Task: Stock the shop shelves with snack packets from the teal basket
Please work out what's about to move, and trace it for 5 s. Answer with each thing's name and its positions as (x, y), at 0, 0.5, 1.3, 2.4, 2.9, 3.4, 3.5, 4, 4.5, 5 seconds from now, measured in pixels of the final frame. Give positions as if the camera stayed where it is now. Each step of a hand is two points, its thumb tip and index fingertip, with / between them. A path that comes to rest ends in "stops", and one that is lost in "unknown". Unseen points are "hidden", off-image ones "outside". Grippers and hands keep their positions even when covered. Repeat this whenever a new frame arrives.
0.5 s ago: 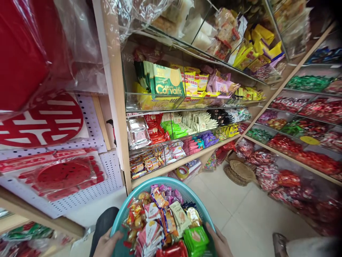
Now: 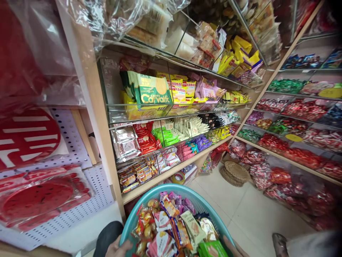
teal plastic basket: (168, 242) (179, 239) hidden hidden hidden hidden (162, 225) (162, 237) (161, 240) (161, 242)
cream snack packets: hidden hidden hidden hidden hidden hidden (176, 125) (189, 180) (185, 205) (181, 217)

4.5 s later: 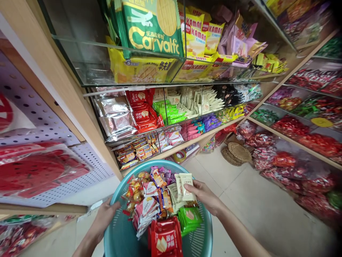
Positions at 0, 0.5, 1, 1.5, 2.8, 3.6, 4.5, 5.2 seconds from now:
teal plastic basket: (158, 213) (158, 215) (159, 218) (157, 222) (159, 220) (153, 207) (153, 205) (157, 209)
cream snack packets: (184, 187) (179, 197) (176, 197) (176, 200) hidden (175, 203) stops
left hand: (123, 205)/(124, 195) (122, 207)/(124, 198) (121, 208)/(123, 199) (116, 213)/(118, 207) (117, 212)/(120, 207) (116, 211)/(117, 210) (114, 210)/(119, 204) (116, 210)/(120, 206)
right hand: (186, 185)/(181, 183) (179, 195)/(180, 195) (178, 201)/(182, 188) (178, 206)/(178, 188) (162, 208)/(161, 182) (129, 146)/(128, 145) (125, 144)/(121, 141) (139, 160)/(137, 155)

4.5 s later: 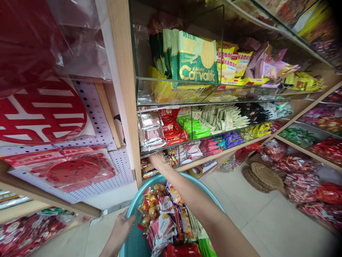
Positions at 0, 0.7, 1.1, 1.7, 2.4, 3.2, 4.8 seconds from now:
teal plastic basket: (174, 220) (178, 226) (178, 227) (185, 229) stops
orange and purple snack packet: hidden (159, 168) (174, 186) (176, 189) (177, 194) (184, 188) (184, 190)
left hand: (136, 217)/(140, 212) (138, 217)/(140, 214) (137, 219)/(139, 217) (135, 208)/(130, 196) (180, 193)/(177, 189) (164, 196)/(166, 184) (169, 201)/(174, 184)
right hand: (149, 152)/(144, 149) (163, 170)/(160, 164) (174, 188)/(176, 188) (179, 188)/(181, 188) (181, 188)/(177, 190) (186, 182)/(185, 185) (186, 183)/(185, 186)

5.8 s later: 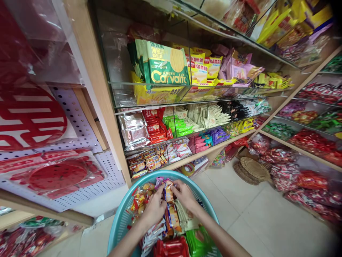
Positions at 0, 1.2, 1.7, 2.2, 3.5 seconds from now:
left hand: (163, 202)/(165, 183) (160, 164)/(159, 155) (160, 151)/(158, 150) (155, 148)/(153, 146) (166, 205)/(166, 197)
right hand: (170, 186)/(170, 184) (230, 210)/(238, 204) (232, 215)/(238, 209) (238, 216)/(242, 211) (168, 207)/(174, 186)

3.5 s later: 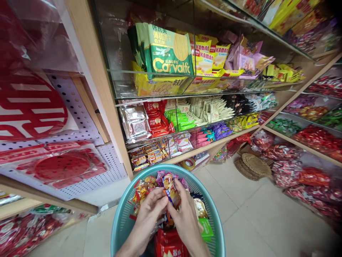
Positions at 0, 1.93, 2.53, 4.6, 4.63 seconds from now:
teal plastic basket: (168, 216) (164, 204) (166, 214) hidden hidden
orange and purple snack packet: (171, 190) (161, 193) (172, 206) (163, 183) (164, 183)
left hand: (167, 197)/(166, 190) (160, 192)/(155, 188) (173, 203)/(166, 196) (163, 192)/(164, 169) (164, 191)/(164, 168)
right hand: (169, 198)/(175, 179) (210, 204)/(208, 198) (217, 214)/(217, 208) unknown

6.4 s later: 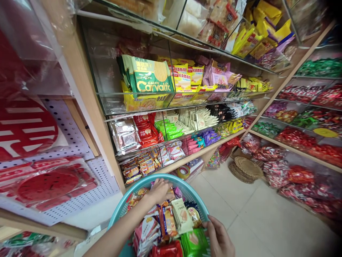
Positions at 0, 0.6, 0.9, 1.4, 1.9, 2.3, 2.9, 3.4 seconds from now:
orange and purple snack packet: hidden hidden hidden hidden hidden (150, 166) (155, 202) (169, 199)
left hand: (175, 196)/(173, 188) (161, 172)/(163, 168) (156, 158)/(154, 152) (161, 155)/(159, 150) (153, 151)/(151, 150) (146, 169)/(147, 161) (153, 198)/(158, 191) (154, 190)/(160, 194)
right hand: (209, 224)/(208, 218) (211, 222)/(209, 218) (210, 222)/(208, 217) (210, 221)/(208, 217) (209, 221)/(207, 217) (207, 223)/(206, 218) (165, 214)/(161, 196) (170, 201)/(167, 194)

